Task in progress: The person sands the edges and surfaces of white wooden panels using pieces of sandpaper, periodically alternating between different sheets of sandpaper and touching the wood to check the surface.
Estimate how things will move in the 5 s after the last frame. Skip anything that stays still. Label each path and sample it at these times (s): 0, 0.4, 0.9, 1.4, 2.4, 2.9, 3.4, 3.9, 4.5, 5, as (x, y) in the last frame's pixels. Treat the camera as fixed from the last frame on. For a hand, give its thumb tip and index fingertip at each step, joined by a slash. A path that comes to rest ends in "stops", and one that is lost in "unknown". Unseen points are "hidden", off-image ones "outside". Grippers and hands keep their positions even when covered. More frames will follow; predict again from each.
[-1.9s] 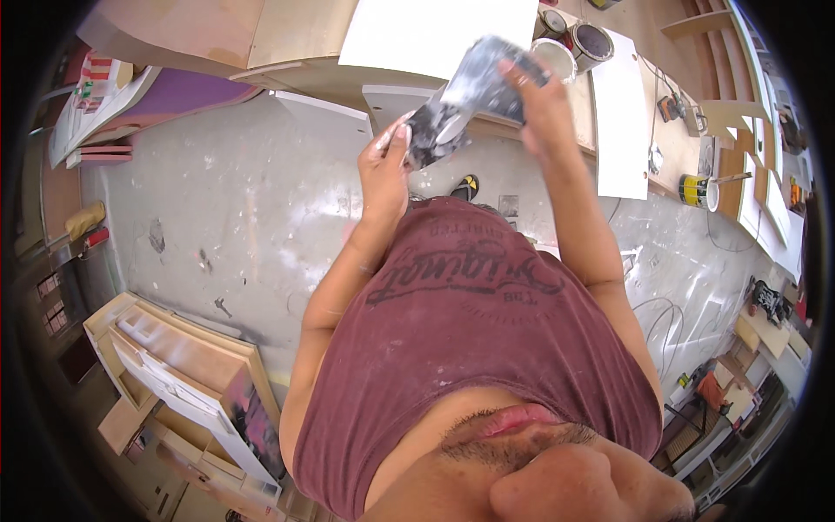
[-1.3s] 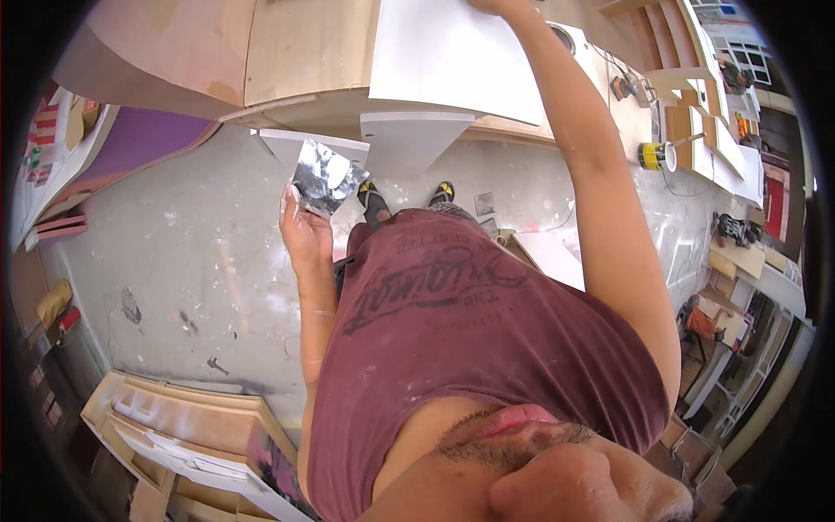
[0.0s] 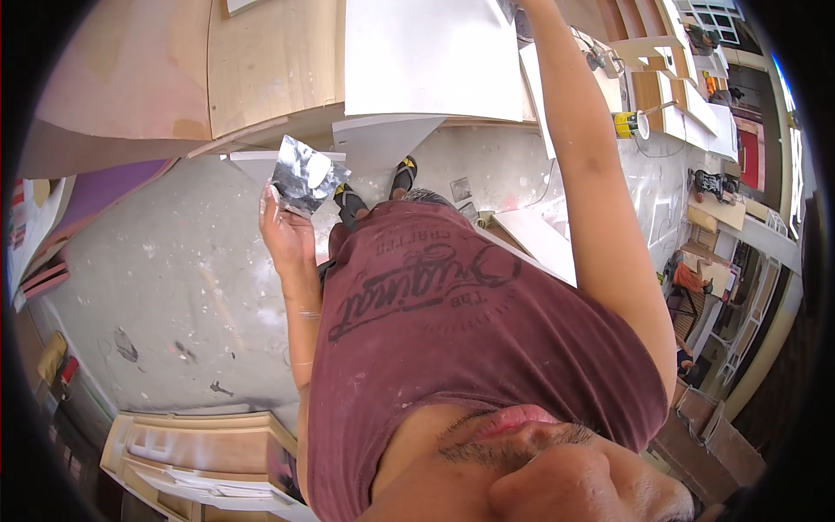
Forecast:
putty-smeared metal scraper blade: (307, 176) (309, 170) (311, 163) (311, 165) (314, 160) (361, 132) (351, 120) (310, 161) (298, 173) (298, 177)
putty-smeared metal scraper blade: (517, 18) (400, 27) (433, 26) (463, 27) (437, 90) (418, 140) (415, 139) (440, 11) (333, 83) (456, 3)
left hand: (266, 190)/(277, 175) (268, 184)/(278, 170) (269, 173)/(280, 158) (270, 177)/(282, 164) (279, 166)/(288, 153) (320, 143)/(331, 128) (317, 135)/(327, 114) (273, 184)/(281, 168) (263, 198)/(272, 183) (259, 199)/(269, 184)
right hand: outside (418, 39)/(396, 26) (517, 8)/(513, 1) (477, 30)/(459, 15) (444, 128)/(432, 103) (414, 142)/(414, 121) (416, 130)/(425, 103) (462, 6)/outside (368, 99)/(332, 85) outside

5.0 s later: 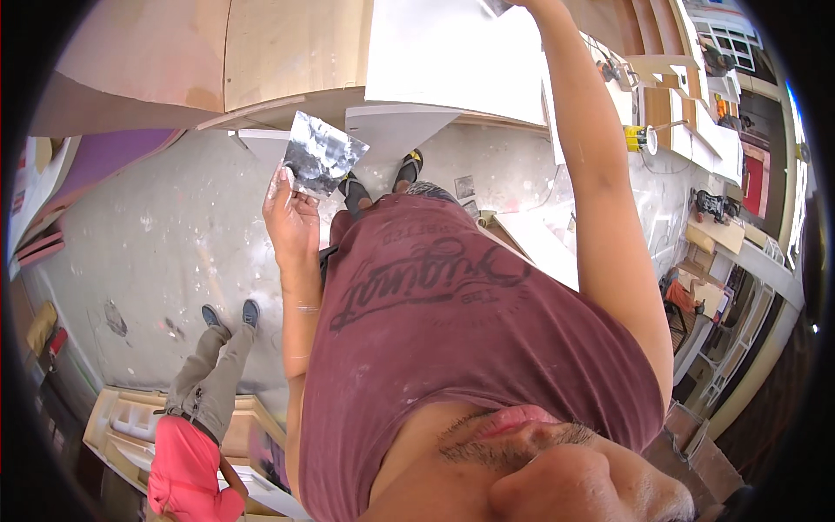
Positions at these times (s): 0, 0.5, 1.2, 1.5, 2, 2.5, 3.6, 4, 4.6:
putty-smeared metal scraper blade: (497, 5) (394, 62) (443, 45) (464, 39) (496, 32) hidden hidden hidden (548, 36)
right hand: outside (426, 76)/(391, 58) outside (485, 4)/outside (502, 46)/(494, 26) outside outside (383, 20)/(384, 19) (541, 4)/(538, 2)

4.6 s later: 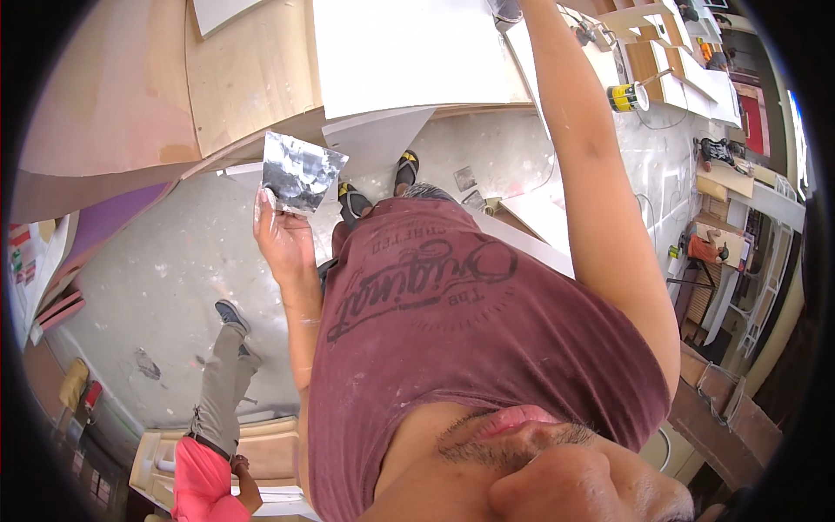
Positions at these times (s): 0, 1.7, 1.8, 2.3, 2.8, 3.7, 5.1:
putty-smeared metal scraper blade: (301, 172) (297, 172) (295, 170) (291, 175) (293, 175) (357, 127) (285, 200)
putty-smeared metal scraper blade: (506, 10) hidden hidden hidden (483, 34) (424, 138) hidden
left hand: (259, 194)/(271, 179) (257, 197)/(268, 182) (256, 196)/(266, 180) (254, 198)/(264, 182) (256, 195)/(267, 180) (318, 134)/(323, 121) (250, 228)/(256, 208)
right hand: outside (379, 68)/(375, 60) (383, 117)/(364, 102) outside (504, 43)/(481, 31) (426, 134)/(423, 109) outside

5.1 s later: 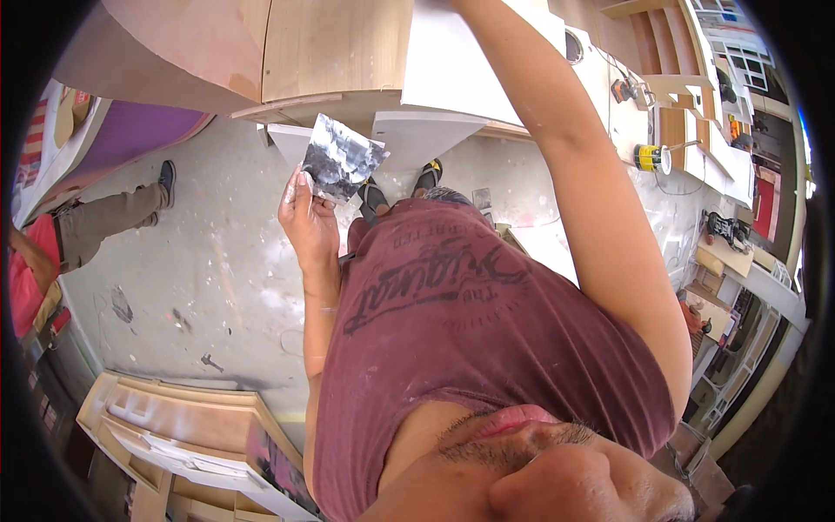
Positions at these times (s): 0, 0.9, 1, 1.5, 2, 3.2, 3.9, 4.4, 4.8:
putty-smeared metal scraper blade: (342, 158) (338, 162) (336, 163) (337, 161) (353, 153) (409, 151) (387, 114) (396, 155) (370, 155)
putty-smeared metal scraper blade: hidden hidden hidden hidden hidden (417, 19) (444, 133) (444, 115) (435, 105)
left hand: (298, 175)/(307, 158) (296, 181)/(303, 165) (294, 183)/(301, 168) (296, 180)/(303, 164) (309, 164)/(320, 151) (374, 133)/(391, 123) (348, 117)/(352, 104) (366, 150)/(375, 141) (329, 163)/(338, 152)
right hand: outside outside outside outside outside (438, 29)/(432, 28) (433, 126)/(426, 113) (442, 97)/(448, 83) (450, 23)/(437, 21)

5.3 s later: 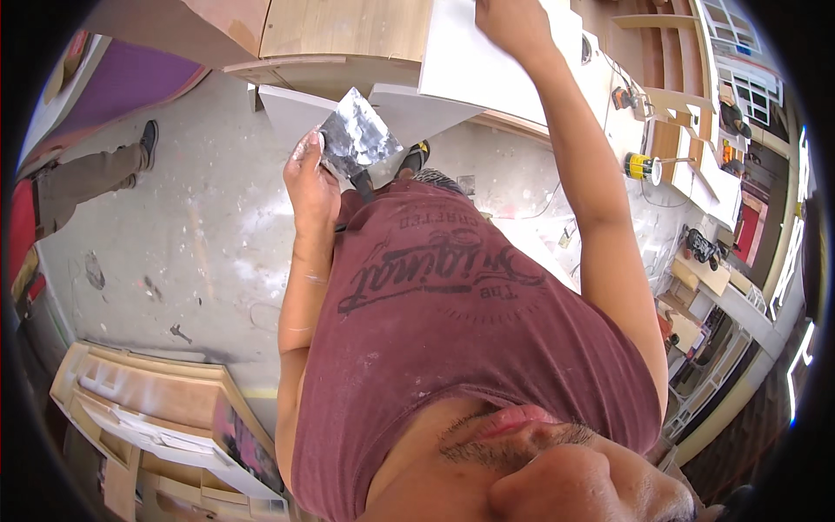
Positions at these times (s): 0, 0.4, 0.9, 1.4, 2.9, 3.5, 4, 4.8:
putty-smeared metal scraper blade: (357, 132) (349, 136) (350, 133) (373, 131) (331, 118) (380, 119) (390, 188) (399, 212)
putty-smeared metal scraper blade: (434, 68) (425, 57) (426, 89) (426, 123) hidden (443, 123) (439, 68) (423, 72)
left hand: (313, 136)/(323, 124) (307, 139)/(318, 128) (306, 133)/(319, 124) (339, 131)/(345, 120) (290, 124)/(292, 108) (349, 131)/(354, 109) (364, 212)/(358, 196) (378, 240)/(371, 223)
right hand: (481, 3)/outside (456, 79)/(426, 56) (473, 55)/(460, 36) (431, 128)/(421, 110) (476, 66)/(465, 51) (445, 114)/(443, 97) (469, 58)/(444, 57) (448, 67)/(418, 71)

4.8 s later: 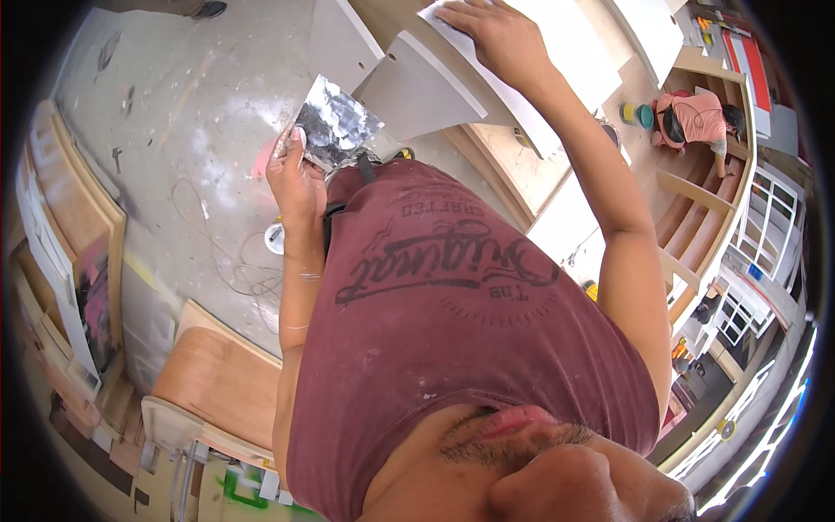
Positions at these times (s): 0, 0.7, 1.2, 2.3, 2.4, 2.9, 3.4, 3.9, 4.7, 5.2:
putty-smeared metal scraper blade: (334, 123) (335, 120) (330, 120) (370, 82) (353, 84) (223, 114) (205, 122) (217, 93) (272, 94) (247, 86)
putty-smeared metal scraper blade: (446, 16) (452, 50) (421, 74) (445, 102) (426, 97) (267, 100) (243, 110) (350, 62) (293, 111) (317, 77)
left hand: (296, 131)/(304, 116) (295, 127)/(306, 114) (301, 129)/(302, 113) (366, 95)/(369, 63) (356, 104)/(349, 64) (232, 126)/(233, 89) (212, 128)/(220, 91) (199, 92)/(214, 77) (263, 91)/(274, 99) (251, 92)/(242, 90)
right hand: (471, 26)/(443, 12) (478, 63)/(457, 51) (458, 84)/(434, 66) (453, 92)/(455, 74) (433, 86)/(437, 69) (253, 89)/(273, 71) (228, 102)/(251, 80) (349, 54)/(368, 36) (278, 106)/(302, 75) (328, 89)/(346, 50)

